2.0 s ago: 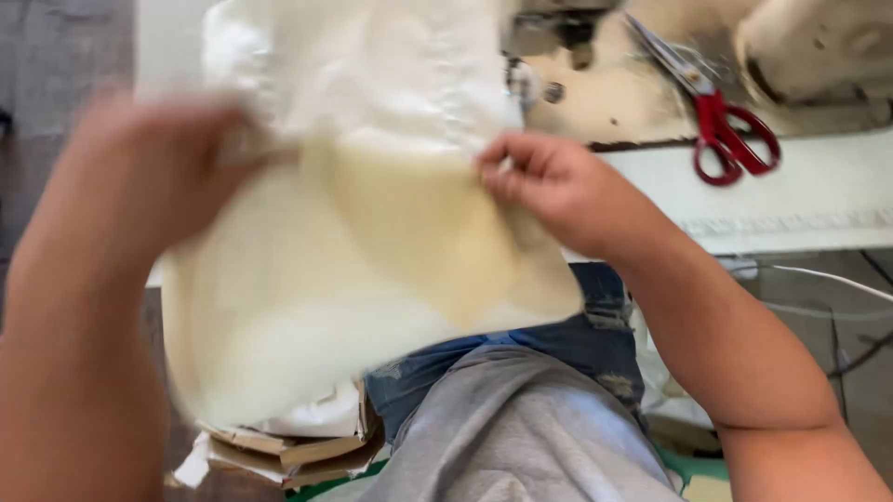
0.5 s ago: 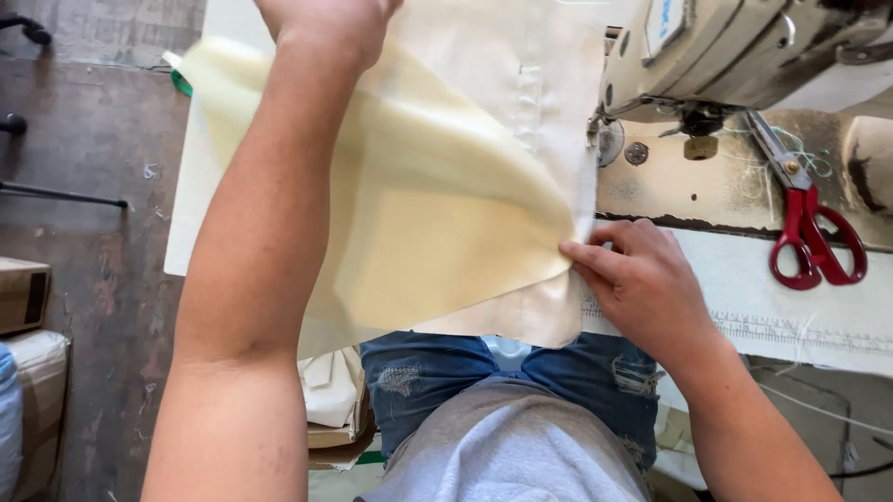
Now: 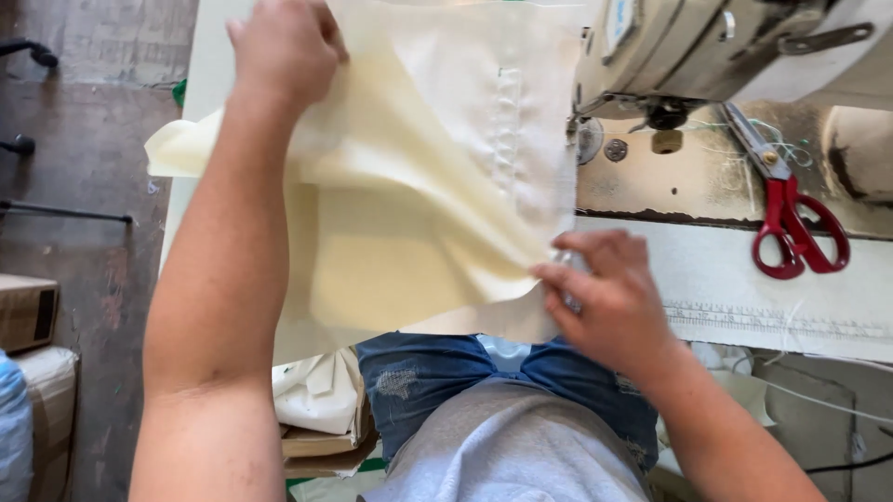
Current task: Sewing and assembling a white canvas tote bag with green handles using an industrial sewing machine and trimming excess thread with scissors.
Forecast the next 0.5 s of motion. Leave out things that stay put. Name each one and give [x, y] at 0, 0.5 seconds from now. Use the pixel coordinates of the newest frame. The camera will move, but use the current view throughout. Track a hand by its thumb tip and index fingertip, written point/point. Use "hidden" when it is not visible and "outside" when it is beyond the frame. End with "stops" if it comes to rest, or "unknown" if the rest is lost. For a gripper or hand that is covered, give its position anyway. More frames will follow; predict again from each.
pale yellow fabric panel: [363, 195] [411, 165]
left hand: [321, 67]/[338, 69] [536, 25]/[530, 32]
right hand: [544, 283]/[538, 271] [579, 284]/[571, 251]

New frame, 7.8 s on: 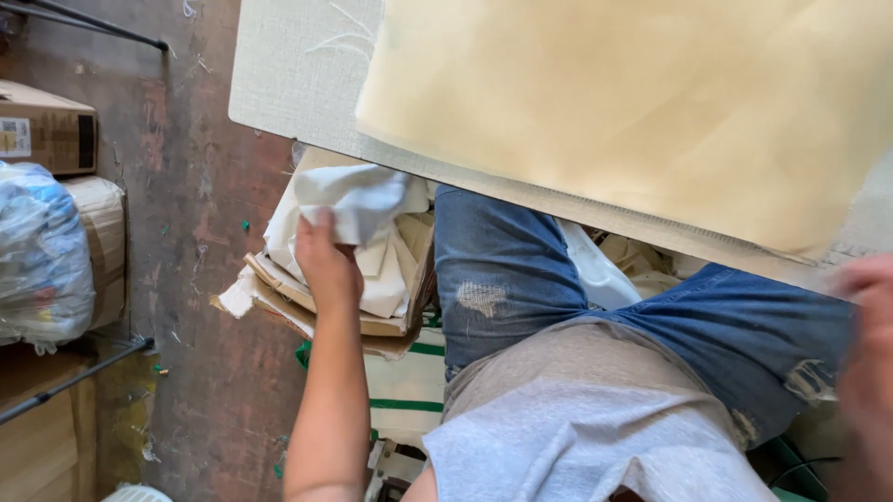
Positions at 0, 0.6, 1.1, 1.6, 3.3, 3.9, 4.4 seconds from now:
hemmed white canvas strip: [352, 202] [601, 338] [685, 58] [633, 70] [713, 69] stops
red-handled scissors: hidden hidden outside outside hidden [733, 353] outside
left hand: [324, 210]/[321, 196] [569, 324]/[534, 303] outside outside [606, 245]/[606, 240] [609, 244]/[606, 235] [529, 316]/[515, 248]
right hand: [881, 287]/[838, 282] [691, 362]/[669, 341] outside outside unknown

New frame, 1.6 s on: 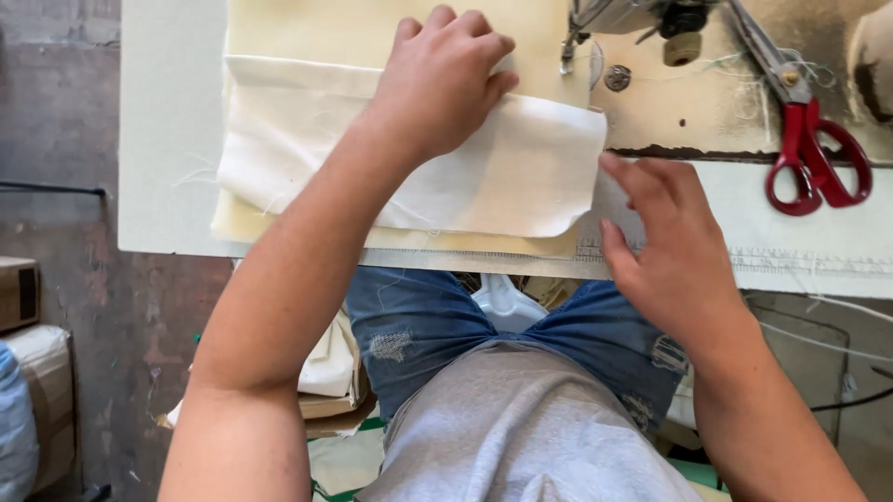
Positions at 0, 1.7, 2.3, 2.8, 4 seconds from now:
red-handled scissors: [800, 114] hidden [489, 337] [689, 282] [757, 146]
left hand: [512, 76]/[508, 46] [391, 279]/[391, 275] [378, 278]/[380, 272] [361, 346]/[350, 297] [544, 105]/[534, 95]

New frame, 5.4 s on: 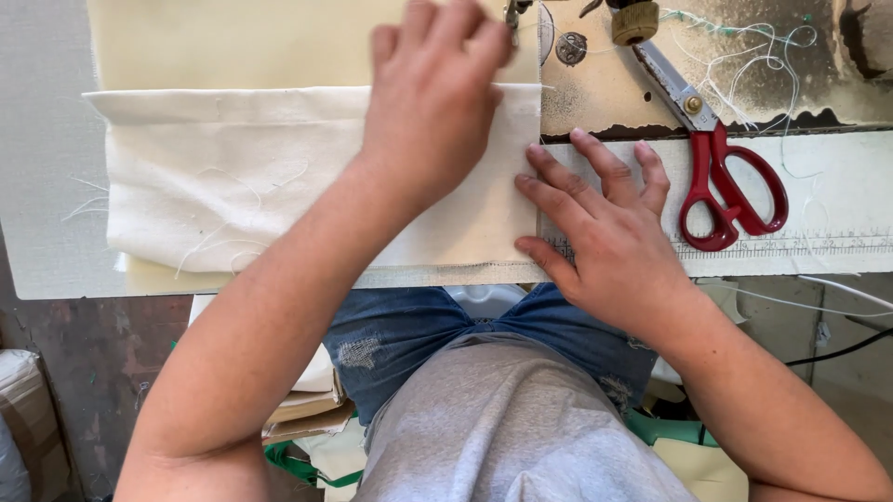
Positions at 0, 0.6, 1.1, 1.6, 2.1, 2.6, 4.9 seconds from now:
pale yellow fabric panel: [300, 42] outside outside outside outside outside [174, 54]
hemmed white canvas strip: [321, 179] [300, 145] [297, 131] [293, 129] [294, 128] [289, 126] outside
left hand: [495, 97]/[491, 74] [499, 144]/[505, 76] [509, 147]/[502, 67] [506, 153]/[507, 61] [514, 153]/[509, 50] [500, 156]/[509, 50] outside
right hand: [520, 239]/[523, 182] [509, 215]/[510, 129] [504, 204]/[509, 120] [537, 70]/[535, 8] [576, 194]/[566, 167] [541, 214]/[518, 204] unknown

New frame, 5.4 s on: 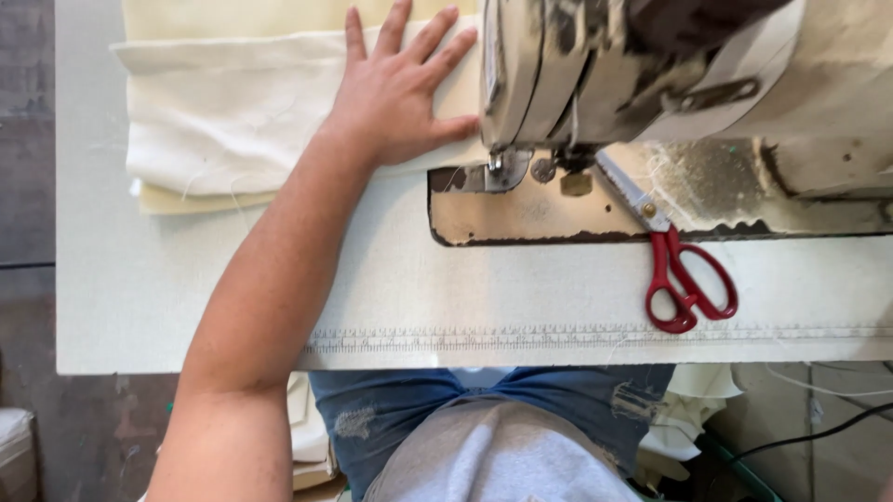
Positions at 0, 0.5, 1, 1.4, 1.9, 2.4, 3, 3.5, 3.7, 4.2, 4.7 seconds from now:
pale yellow fabric panel: [279, 17] [113, 93] [119, 259] [111, 271] [111, 283] [61, 237] [145, 339] [178, 346] [232, 353] [378, 301] [408, 308]
hemmed white canvas strip: [300, 112] [158, 233] [221, 353] [235, 348] [220, 371] [232, 220] [355, 292] [378, 289] [360, 299] [163, 203] [179, 201]
red-handled scissors: [666, 240] [666, 240] [637, 278] [454, 407] [363, 294] [683, 288] [744, 164] stops
small green scrap: hidden hidden hidden hidden hidden hidden hidden hidden hidden [527, 359] [567, 343]
left hand: [486, 116]/[476, 29] [340, 119]/[276, 42] [353, 272]/[284, 203] [359, 293]/[278, 225] [348, 332]/[296, 268] [213, 89]/[148, 62] [331, 229]/[277, 162] [331, 205]/[280, 142] [479, 467]/[498, 348] [183, 266]/[32, 227] [225, 258]/[92, 222]

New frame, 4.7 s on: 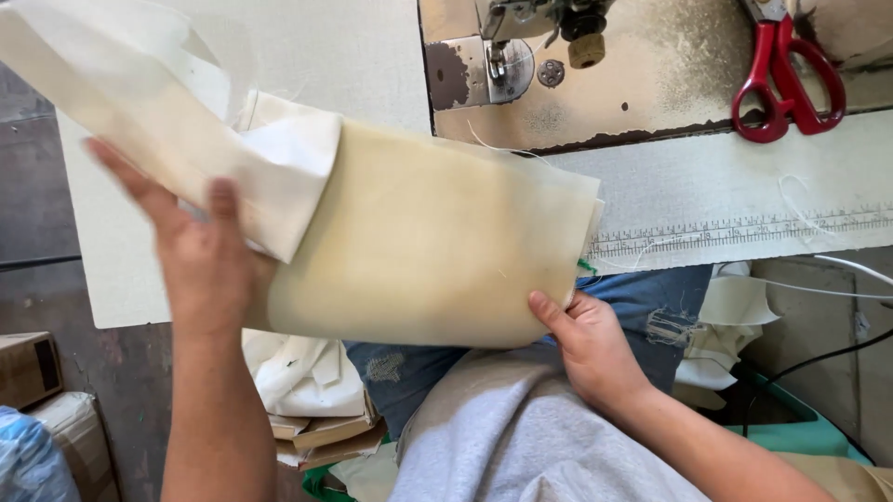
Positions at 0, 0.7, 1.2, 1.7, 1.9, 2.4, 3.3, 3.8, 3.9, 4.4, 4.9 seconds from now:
pale yellow fabric panel: [419, 237] [361, 182] [333, 171] [313, 188] [307, 177] [303, 171] [305, 206] [303, 199] [300, 197] [303, 205] [333, 251]
large white canvas panel: hidden hidden [388, 310] [404, 312] [432, 309] [424, 229] [406, 71] hidden hidden hidden hidden
hemmed white canvas strip: [167, 119] [50, 173] [57, 164] [58, 182] [53, 172] [60, 142] [60, 142] [60, 142] [60, 142] [60, 142] [94, 237]
small green scrap: [586, 266] [447, 23] hidden hidden hidden [450, 2] [451, 70] [558, 194] stops
left hand: [224, 181]/[87, 149] [203, 208]/[140, 200] [161, 217]/[80, 171] [172, 231]/[108, 186] [265, 202]/[209, 129] outside [311, 29]/[313, 29] [400, 26]/[403, 17] [403, 27]/[402, 19] [392, 55]/[422, 37] [481, 194]/[468, 124]
right hand: [533, 297]/[511, 284] [429, 135]/[449, 89] [541, 349]/[537, 317] [502, 283]/[488, 242] [492, 279]/[481, 274] [483, 314]/[483, 313] [472, 103]/[457, 60] [534, 298]/[534, 302] [501, 368]/[501, 342] [480, 329]/[496, 350] [515, 380]/[515, 358]

